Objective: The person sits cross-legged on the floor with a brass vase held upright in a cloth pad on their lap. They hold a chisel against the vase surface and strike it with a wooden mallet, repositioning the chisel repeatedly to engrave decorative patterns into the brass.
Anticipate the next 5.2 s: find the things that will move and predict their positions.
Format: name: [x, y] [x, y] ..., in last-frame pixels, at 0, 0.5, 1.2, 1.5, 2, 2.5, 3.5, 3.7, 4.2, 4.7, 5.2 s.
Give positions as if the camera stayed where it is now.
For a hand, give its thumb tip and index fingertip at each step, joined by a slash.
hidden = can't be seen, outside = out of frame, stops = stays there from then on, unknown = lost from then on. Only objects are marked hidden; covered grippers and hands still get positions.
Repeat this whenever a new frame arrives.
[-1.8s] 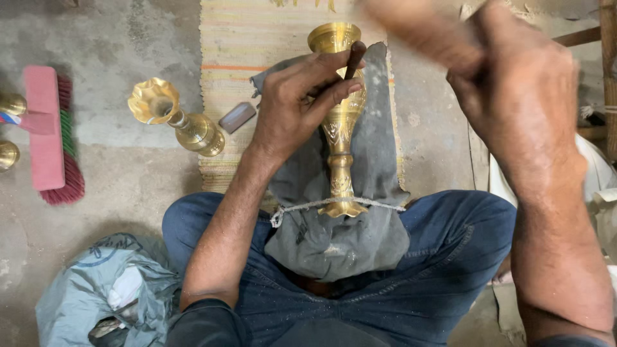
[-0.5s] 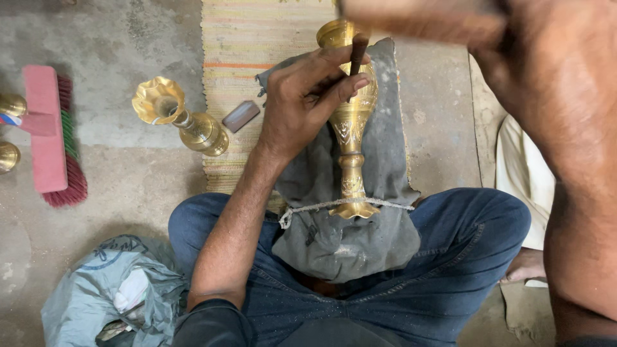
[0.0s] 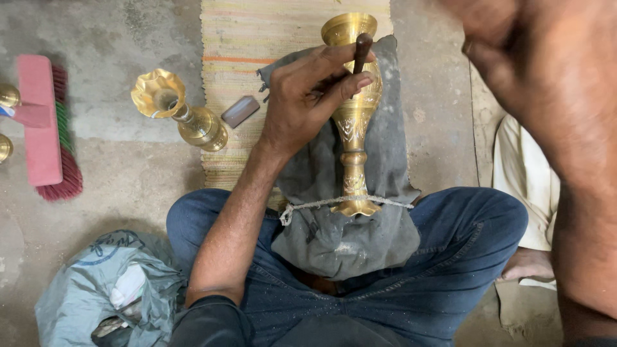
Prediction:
wooden mallet: [482, 14] [437, 25] [432, 20] [471, 8] [429, 25] [425, 14] [392, 33] [372, 37] [341, 38] [329, 24] [416, 44]
dark metal chisel: [360, 56] [356, 65] [352, 64] [350, 60] [346, 70] [344, 66] hidden hidden [294, 82] [293, 82] [360, 78]
left hand: [365, 83]/[361, 52] [366, 80]/[360, 49] [362, 86]/[361, 58] [358, 84]/[358, 56] [355, 88]/[355, 63] [355, 87]/[354, 62] [331, 86]/[325, 67] [316, 85]/[316, 76] [304, 93]/[294, 93] [305, 92]/[301, 77] [363, 102]/[356, 78]
right hand: [486, 49]/[503, 25] [480, 39]/[490, 15] [485, 37]/[504, 18] [484, 37]/[495, 18] [485, 30]/[488, 13] [477, 32]/[496, 12] [434, 31]/[461, 17] [418, 31]/[435, 12] [419, 18]/[411, 8] [409, 28]/[415, 8] [442, 71]/[452, 39]

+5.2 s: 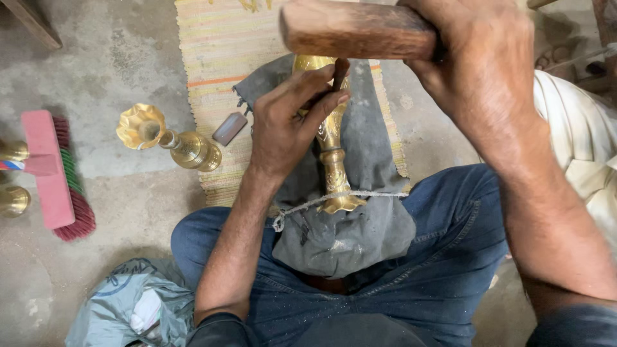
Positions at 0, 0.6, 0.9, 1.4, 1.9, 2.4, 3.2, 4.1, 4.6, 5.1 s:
wooden mallet: [386, 33] [414, 40] [453, 34] [414, 49] [415, 39] [446, 33] [410, 29] [423, 24] [377, 45] [361, 28]
dark metal chisel: [339, 75] [348, 72] [349, 67] [349, 76] [346, 72] [341, 70] [332, 75] [324, 78] [320, 87] [315, 81]
left hand: [346, 98]/[335, 76] [350, 95]/[341, 67] [351, 91]/[339, 64] [352, 94]/[343, 67] [349, 95]/[339, 69] [345, 95]/[336, 65] [339, 100]/[335, 69] [333, 100]/[329, 73] [331, 101]/[322, 81] [327, 101]/[321, 79]
right hand: [418, 54]/[419, 20] [440, 70]/[453, 41] [440, 64]/[455, 30] [445, 70]/[459, 48] [454, 70]/[462, 40] [452, 61]/[460, 36] [452, 66]/[457, 34] [447, 65]/[460, 36] [438, 59]/[448, 33] [423, 58]/[436, 31]

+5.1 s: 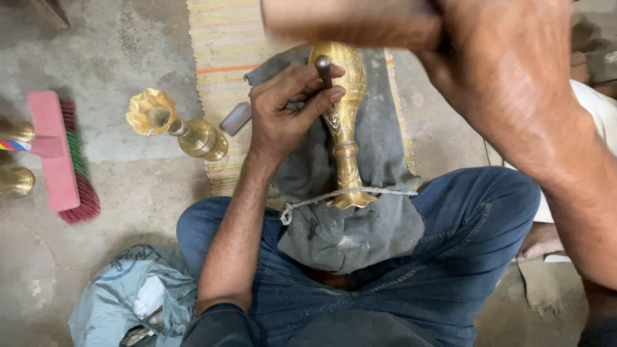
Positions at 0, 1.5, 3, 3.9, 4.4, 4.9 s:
wooden mallet: [376, 21] [356, 32] [361, 36] [369, 35] [391, 29] [366, 47]
dark metal chisel: [326, 74] [312, 82] [249, 58] [337, 75] [335, 73] [332, 78]
left hand: [337, 95]/[332, 73] [323, 99]/[322, 82] [263, 54]/[257, 33] [335, 101]/[332, 71] [331, 99]/[325, 73] [332, 99]/[325, 75]
right hand: [438, 55]/[453, 28] [426, 55]/[436, 22] [349, 92]/[341, 21] [372, 52]/[379, 15] [363, 41]/[384, 46] [371, 47]/[384, 40]

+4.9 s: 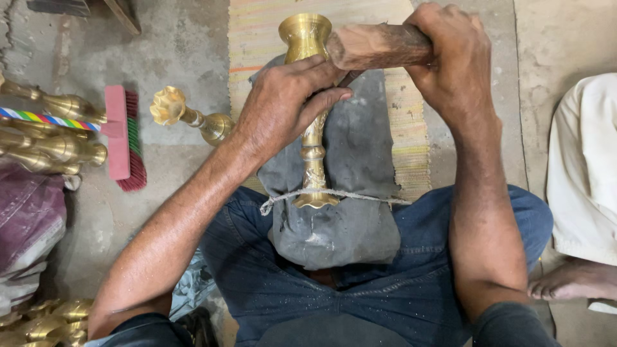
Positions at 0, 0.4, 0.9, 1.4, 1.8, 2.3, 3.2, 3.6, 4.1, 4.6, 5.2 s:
wooden mallet: [390, 46] [382, 46] [395, 34] [440, 30] [431, 28] [441, 27] [399, 39] [444, 1] [417, 13] outside [413, 5]
dark metal chisel: [349, 78] [345, 80] [348, 74] [343, 70] [342, 69] [336, 69] [343, 71] [346, 57] [346, 63] stops
left hand: [348, 100]/[343, 75] [346, 101]/[346, 73] [346, 99]/[342, 67] [341, 97]/[336, 64] [339, 98]/[336, 63] [335, 97]/[334, 61] [344, 90]/[338, 67] [352, 82]/[345, 53] stops
right hand: [397, 45]/[410, 39] [402, 49]/[410, 32] [415, 44]/[427, 29] [396, 47]/[426, 47] [418, 54]/[440, 32] [416, 56]/[438, 48] [444, 51]/[452, 36] [468, 33]/outside [468, 20]/[473, 2] [481, 6]/outside [478, 14]/[505, 13]

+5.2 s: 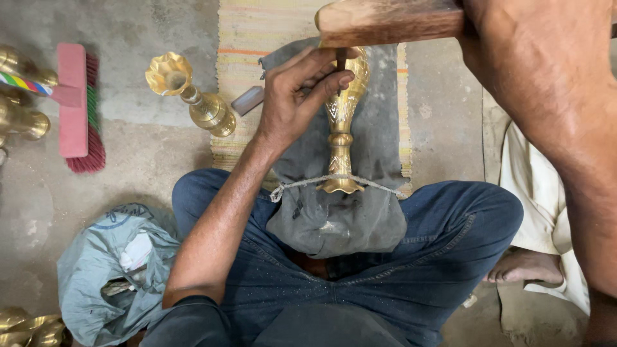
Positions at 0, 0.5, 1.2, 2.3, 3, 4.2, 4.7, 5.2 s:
wooden mallet: [410, 19] [403, 13] [425, 11] [371, 17] [371, 32] [356, 36] [406, 25] [404, 31]
dark metal chisel: [341, 61] [334, 59] [327, 60] [320, 63] [318, 75] hidden [358, 47] [362, 54]
left hand: [348, 80]/[348, 52] [342, 78]/[340, 51] [336, 80]/[336, 53] [333, 77]/[332, 55] [330, 78]/[329, 58] [311, 81]/[313, 66] [354, 75]/[356, 45] [359, 81]/[361, 45]
right hand: [463, 37]/[484, 40] [452, 28]/[475, 13] [440, 36]/[458, 23] [444, 30]/[448, 19] [424, 28]/[444, 15] [436, 35]/[427, 19] [410, 53]/[422, 23] [402, 45]/[416, 18]

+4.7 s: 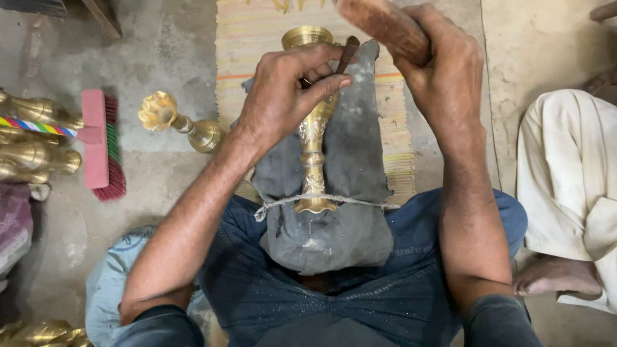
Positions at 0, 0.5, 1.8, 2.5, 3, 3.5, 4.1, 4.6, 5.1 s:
wooden mallet: [393, 28] [395, 33] [394, 46] [399, 37] [429, 34] [438, 35] [449, 35] [446, 36] [403, 46]
dark metal chisel: [346, 57] [349, 64] [348, 75] [353, 65] [352, 62] [349, 61] [350, 59] [346, 60] [341, 61]
right hand: [402, 55]/[408, 24] [395, 47]/[404, 19] [402, 39]/[419, 52] [405, 41]/[429, 53] [411, 49]/[429, 45] [414, 53]/[430, 55] [418, 49]/[442, 60] [417, 56]/[444, 61] [424, 69]/[437, 52]

